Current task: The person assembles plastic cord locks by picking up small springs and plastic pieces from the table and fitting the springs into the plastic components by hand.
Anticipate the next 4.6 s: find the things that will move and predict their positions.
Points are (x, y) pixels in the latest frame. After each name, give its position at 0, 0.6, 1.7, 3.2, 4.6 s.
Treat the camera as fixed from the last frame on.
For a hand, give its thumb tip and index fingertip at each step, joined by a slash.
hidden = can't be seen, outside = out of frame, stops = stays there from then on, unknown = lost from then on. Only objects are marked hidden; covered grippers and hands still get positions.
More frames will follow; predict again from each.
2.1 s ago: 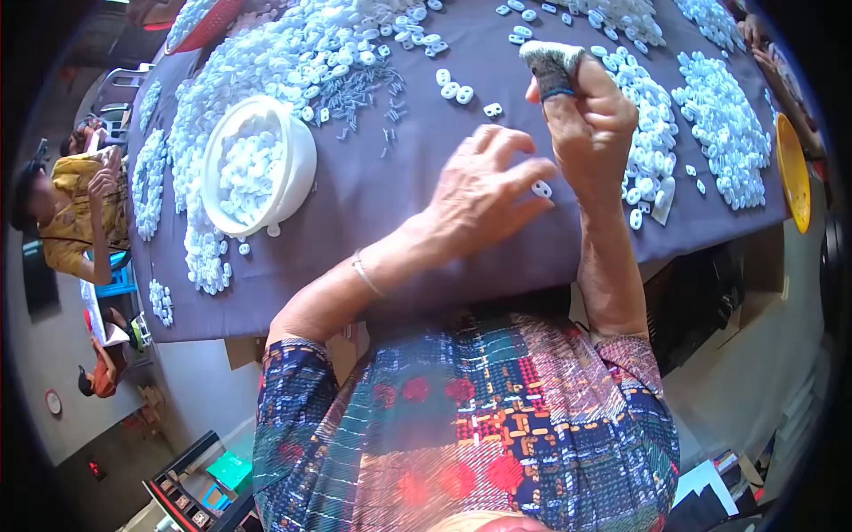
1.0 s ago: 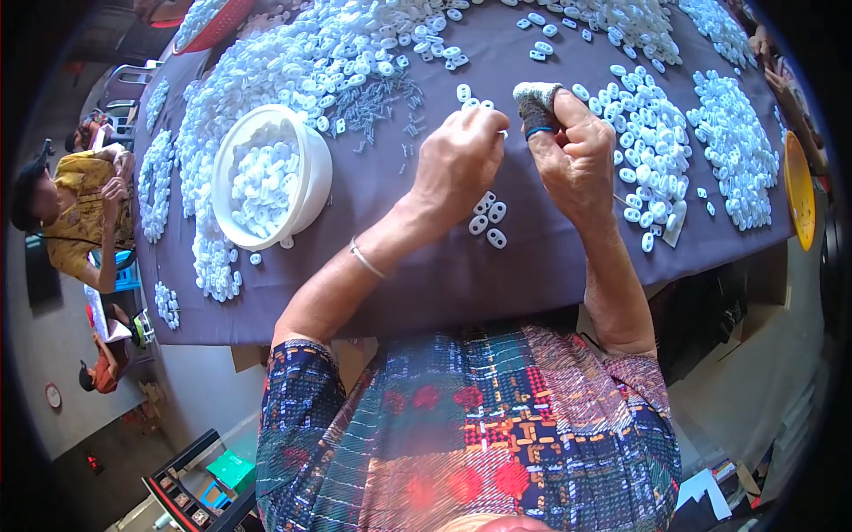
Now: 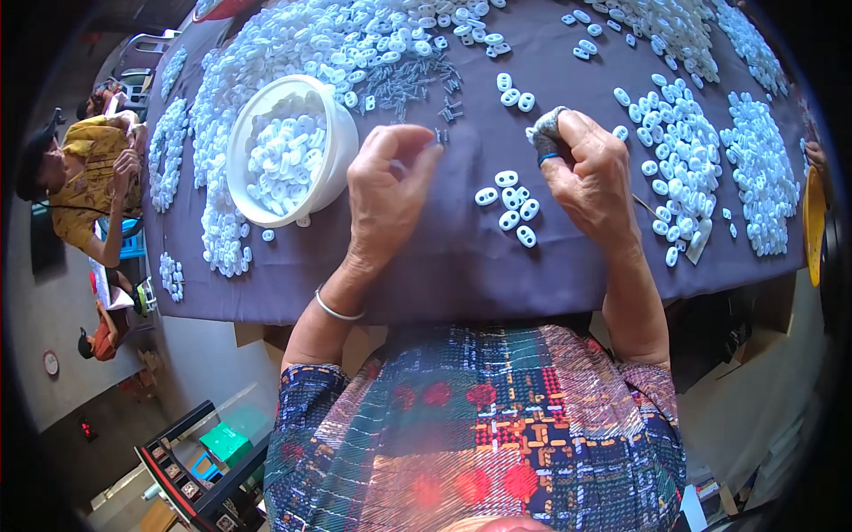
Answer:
small white cord lock plunger: (531, 134) (521, 159) (487, 198) (487, 189) (500, 169)
small metal spring: hidden hidden (480, 199) hidden (488, 167)
left hand: (437, 152)/(427, 139) (432, 160)/(423, 152) (475, 204)/(469, 179) (480, 201)/(470, 194) (474, 196)/(463, 178)
right hand: (556, 154)/(550, 133) (546, 179)/(535, 151) (519, 213)/(508, 193) (517, 205)/(508, 189) (511, 178)/(511, 174)

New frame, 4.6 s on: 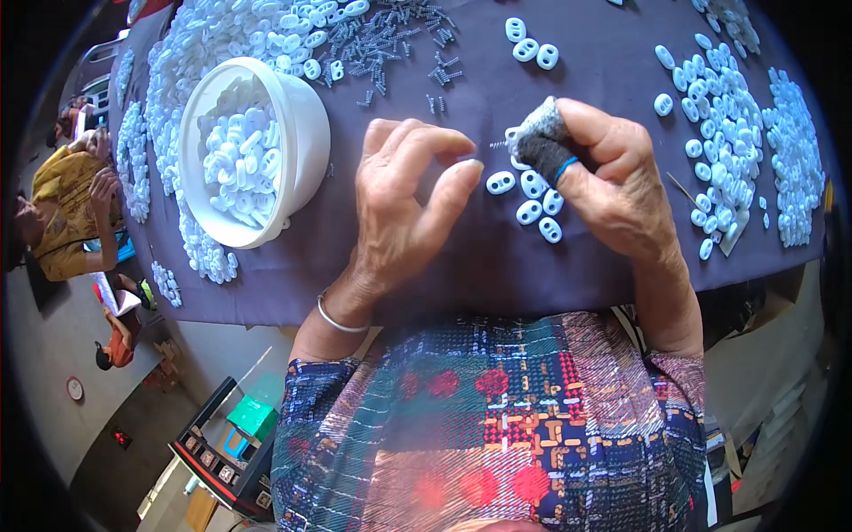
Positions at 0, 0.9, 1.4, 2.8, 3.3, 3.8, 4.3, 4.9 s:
white oval two-hole cord lock shell: (501, 182) (461, 157) (475, 165) (474, 178) (470, 177) (475, 175) (477, 181) (481, 183)
small white cord lock plunger: (514, 146) (504, 152) (506, 158) (498, 172) (495, 171) (493, 174) (492, 178) (493, 181)
small metal spring: (498, 145) (488, 156) (493, 161) (487, 176) (484, 175) hidden hidden hidden
left hand: (481, 178)/(466, 157) (442, 149)/(459, 142) (460, 163)/(470, 155) (466, 180)/(467, 167) (462, 177)/(464, 166) (462, 174)/(467, 165) (463, 179)/(468, 171) (469, 184)/(473, 172)
right hand: (529, 161)/(528, 153) (536, 173)/(524, 163) (539, 178)/(537, 168) (539, 195)/(536, 175) (527, 190)/(530, 177) (526, 188)/(526, 179) (536, 195)/(527, 183) (531, 195)/(528, 186)

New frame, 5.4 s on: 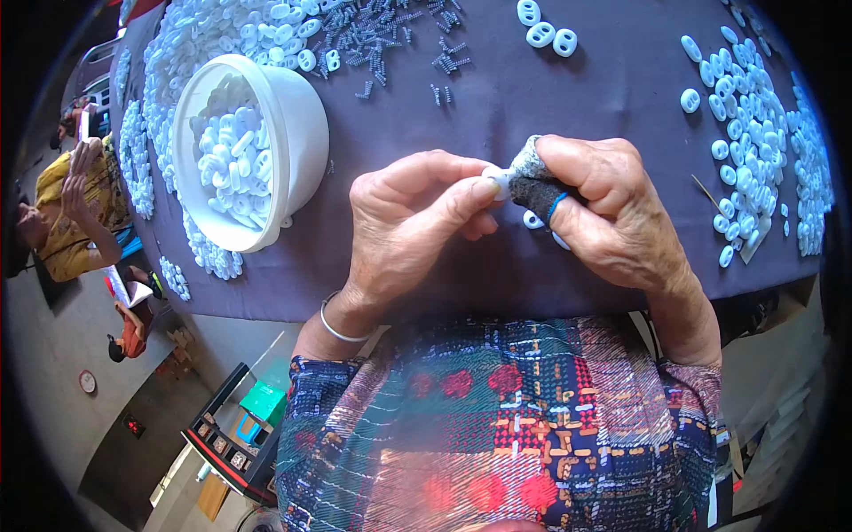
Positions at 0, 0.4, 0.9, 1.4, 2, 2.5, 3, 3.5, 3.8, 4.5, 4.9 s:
small white cord lock plunger: hidden hidden hidden hidden hidden hidden (561, 180) hidden hidden hidden (511, 154)
left hand: (487, 186)/(490, 170) (485, 175)/(490, 161) (484, 166)/(493, 162) (494, 184)/(495, 179) (493, 193)/(494, 186) (493, 193)/(494, 187) (485, 183)/(487, 176) (197, 162)/(179, 158) (462, 170)/(454, 147) (544, 187)/(540, 170) (510, 161)/(504, 142)
right hand: (551, 195)/(543, 185) (541, 196)/(535, 170) (522, 201)/(523, 156) (517, 201)/(534, 174) (516, 207)/(525, 184) (516, 216)/(520, 185) (583, 146)/(567, 100) (562, 157)/(566, 131) (559, 155)/(560, 138) (585, 133)/(584, 109) (572, 150)/(562, 119)

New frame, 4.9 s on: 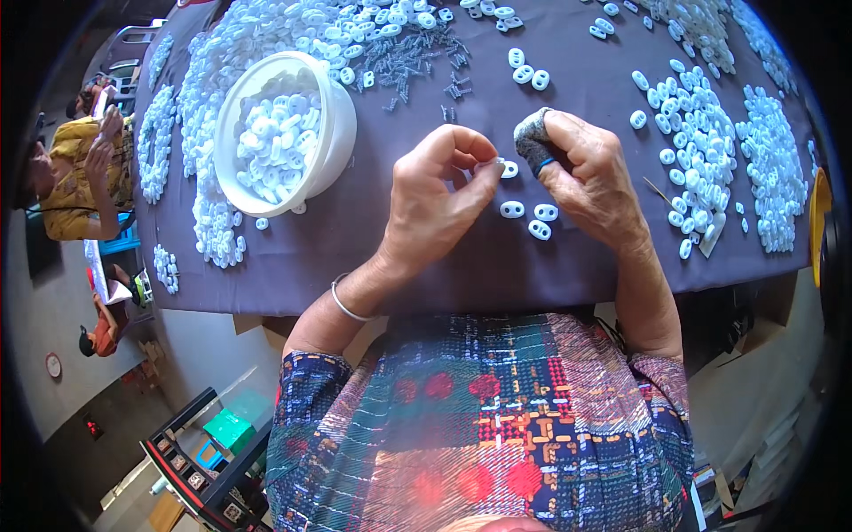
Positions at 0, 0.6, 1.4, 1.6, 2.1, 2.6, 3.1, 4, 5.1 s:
small white cord lock plunger: (498, 162) (498, 159) (477, 141) (476, 141) (475, 142) (478, 149) (535, 94) (530, 126) (528, 123)
small metal springs tangled together: hidden hidden hidden hidden hidden hidden (452, 110) (452, 110) (445, 135)
left hand: (497, 167)/(493, 152) (479, 155)/(482, 149) (457, 142)/(468, 140) (452, 144)/(464, 142) (462, 155)/(466, 144) (461, 158)/(467, 146) (443, 129)/(438, 113) (446, 146)/(437, 136) (432, 141)/(413, 116)
right hand: (545, 161)/(537, 136) (522, 175)/(508, 150) (509, 163)/(493, 144) (500, 172)/(484, 150) (499, 168)/(487, 145) (496, 174)/(481, 160) (552, 113)/(535, 96) (544, 140)/(534, 123) (546, 142)/(535, 121)

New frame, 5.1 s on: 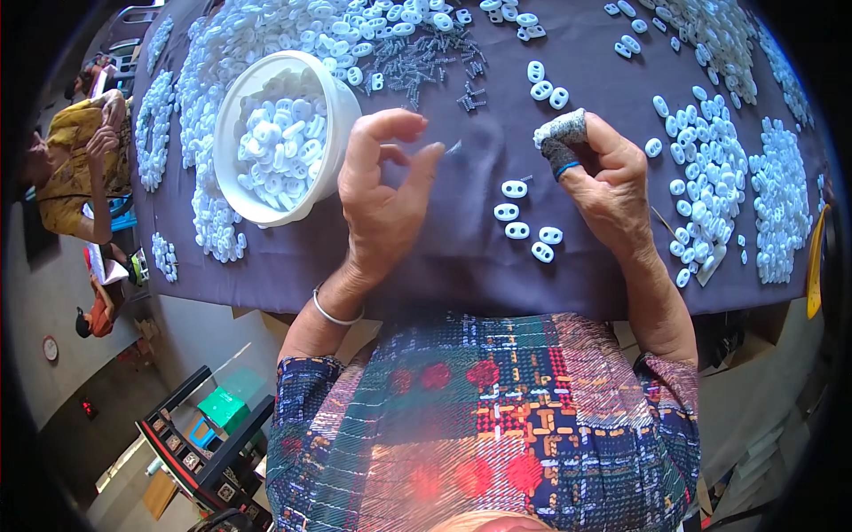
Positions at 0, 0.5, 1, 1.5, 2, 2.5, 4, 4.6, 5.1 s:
small white cord lock plunger: (539, 137) (543, 129) (535, 136) (514, 178) (514, 187) (509, 193) (518, 180) stops
small metal spring: (526, 178) (526, 178) (529, 179) (504, 185) (508, 189) (505, 196) (505, 183) hidden hidden
white oval two-hole cord lock shell: (514, 189) (520, 207) (515, 212) stops
left hand: (440, 153)/(422, 127) (513, 206)/(497, 187) (514, 183)/(511, 167) (498, 192)/(490, 171) (505, 199)/(495, 166) (502, 202)/(494, 176) (499, 201)/(489, 157) (508, 186)/(495, 184) (509, 184)/(497, 182)
right hand: (556, 158)/(547, 137) (560, 152)/(553, 130) (562, 158)/(551, 137) (550, 200)/(534, 183) (549, 210)/(538, 184) (545, 209)/(540, 191) (543, 198)/(537, 190) (543, 199)/(536, 189) (546, 202)/(527, 184)

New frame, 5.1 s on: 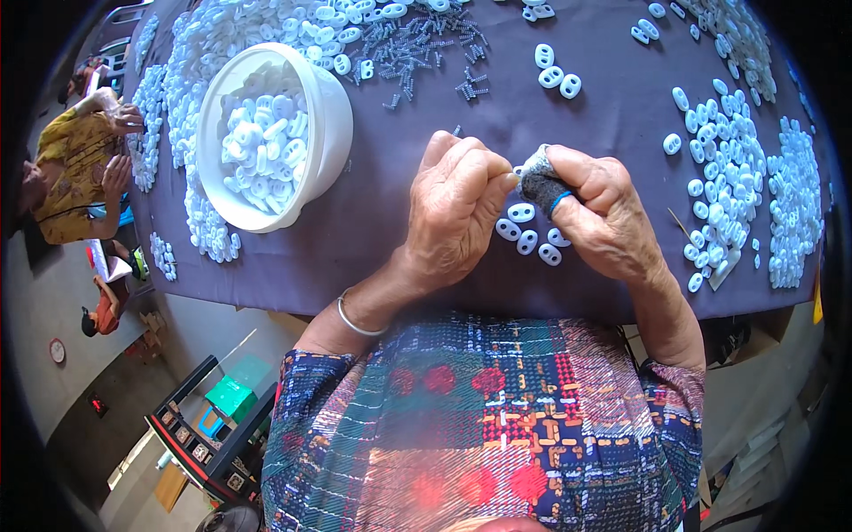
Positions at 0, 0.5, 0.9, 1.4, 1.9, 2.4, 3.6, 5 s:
small white cord lock plunger: (519, 173) (534, 147) (531, 143) (530, 141) (535, 135) (537, 136) (530, 151) (519, 179)
small metal spring: hidden (520, 147) (517, 143) (517, 139) (520, 134) (522, 136) (516, 152) (507, 182)
white oval two-hole cord lock shell: (520, 213) (520, 213) (520, 213) (520, 213) (520, 213) (520, 213) hidden (492, 187)
left hand: (516, 180)/(502, 179) (430, 146)/(421, 146) (444, 132)/(432, 125) (447, 131)/(436, 128) (441, 118)/(429, 115) (449, 138)/(450, 122) (447, 218)/(445, 204) (481, 180)/(482, 168)
right hand: (556, 200)/(535, 179) (557, 164)/(541, 164) (552, 156)/(537, 160) (556, 154)/(542, 157) (559, 153)/(542, 153) (559, 155)/(542, 152) (550, 169)/(537, 167) (555, 205)/(536, 181)

